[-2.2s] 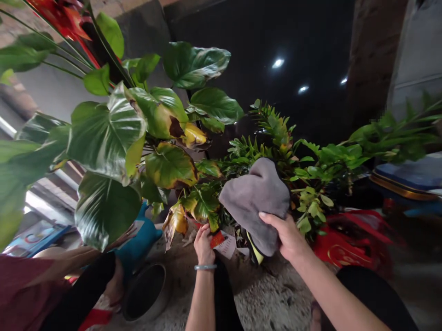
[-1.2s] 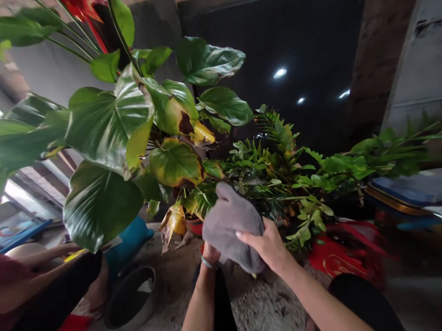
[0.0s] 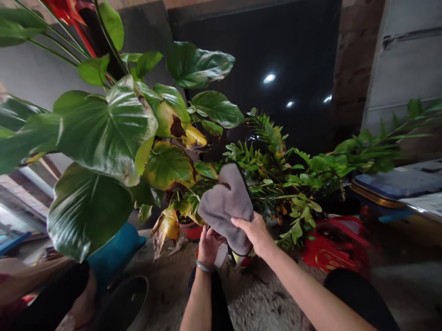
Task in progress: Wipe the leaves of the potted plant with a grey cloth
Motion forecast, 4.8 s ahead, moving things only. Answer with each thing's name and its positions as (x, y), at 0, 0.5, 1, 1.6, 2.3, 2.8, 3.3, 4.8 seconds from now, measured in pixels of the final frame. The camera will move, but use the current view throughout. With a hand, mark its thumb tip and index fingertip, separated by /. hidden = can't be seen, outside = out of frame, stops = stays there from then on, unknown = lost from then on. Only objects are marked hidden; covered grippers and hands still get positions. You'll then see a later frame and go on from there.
grey cloth with yellow backing: (228, 208) (214, 212) (239, 226) (230, 214) (240, 251) (266, 227) (270, 199) (283, 206)
right hand: (232, 223)/(234, 217) (225, 222)/(226, 214) (239, 227)/(243, 219) (234, 222)/(236, 215) (239, 245)/(239, 239) (265, 223)/(269, 222) (272, 200)/(276, 198) (289, 199)/(288, 198)

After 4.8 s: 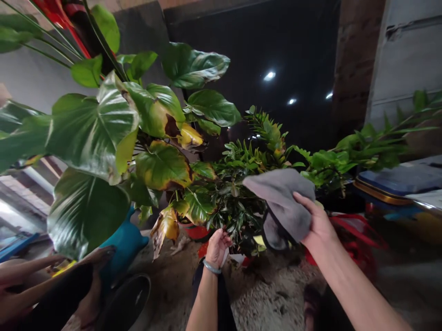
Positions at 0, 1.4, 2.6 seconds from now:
grey cloth with yellow backing: (281, 204) (270, 260) (270, 261)
right hand: (286, 198)/(286, 196) (268, 237)/(272, 236) (268, 242)/(272, 245)

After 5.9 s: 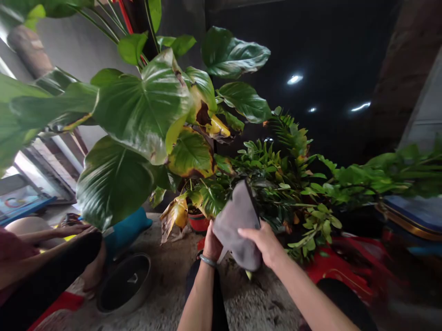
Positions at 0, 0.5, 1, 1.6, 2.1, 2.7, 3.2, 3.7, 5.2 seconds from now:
grey cloth with yellow backing: (239, 226) (251, 213) (276, 195) (282, 206) (298, 191) (287, 200) (293, 201) (297, 211) (258, 285)
left hand: (213, 217)/(226, 219) (219, 219)/(227, 221) (230, 226)/(230, 227) (236, 229)/(235, 225) (238, 229)/(235, 232) (237, 230)/(235, 231) (238, 230)/(235, 232) (236, 230)/(233, 234) (243, 309)/(246, 287)
right hand: (239, 233)/(240, 225) (254, 221)/(255, 217) (281, 207)/(283, 205) (290, 206)/(293, 206) (301, 198)/(302, 196) (288, 204)/(293, 202) (298, 208)/(301, 204) (302, 213)/(304, 208) (255, 270)/(253, 265)

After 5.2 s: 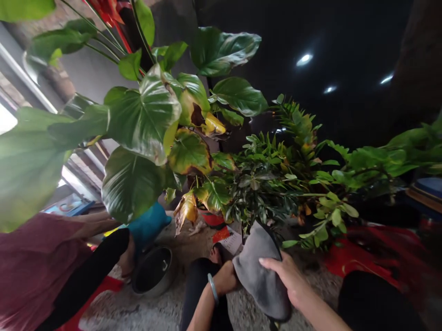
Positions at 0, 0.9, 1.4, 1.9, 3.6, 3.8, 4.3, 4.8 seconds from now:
grey cloth with yellow backing: (262, 270) (241, 252) (217, 207) (212, 200) hidden (272, 247) (267, 232) (285, 246)
left hand: (252, 292)/(254, 273) (253, 262)/(245, 260) (221, 205)/(217, 201) (212, 195)/(215, 194) unknown
right hand: (259, 257)/(258, 253) (256, 284)/(255, 282) (266, 215)/(266, 208) (274, 220)/(271, 215) (284, 213)/(274, 216) (286, 215)/(273, 217) (292, 204)/(283, 206) (301, 206)/(285, 206)

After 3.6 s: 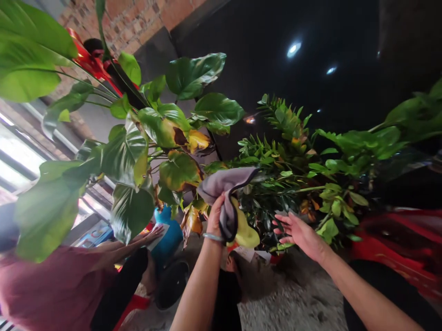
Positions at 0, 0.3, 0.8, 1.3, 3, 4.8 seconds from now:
grey cloth with yellow backing: hidden (272, 251) (267, 235) (286, 248) hidden (280, 251)
right hand: (286, 213)/(276, 217) (290, 214)/(278, 218) (293, 202)/(286, 205) (303, 202)/(288, 204) unknown

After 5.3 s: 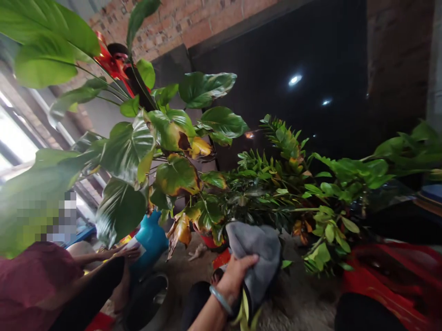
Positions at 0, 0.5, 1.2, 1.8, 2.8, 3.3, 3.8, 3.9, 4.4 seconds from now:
grey cloth with yellow backing: (256, 257) (241, 228) (267, 241) (243, 218) (228, 263) (220, 261) (227, 268) (225, 260) (236, 270)
left hand: (260, 253)/(255, 243) (243, 226)/(245, 228) (268, 240)/(264, 234) (243, 219)/(244, 220) (224, 256)/(225, 252) (220, 250)/(221, 250) (228, 256)/(228, 256) (223, 253)/(223, 253) (235, 257)/(236, 258)

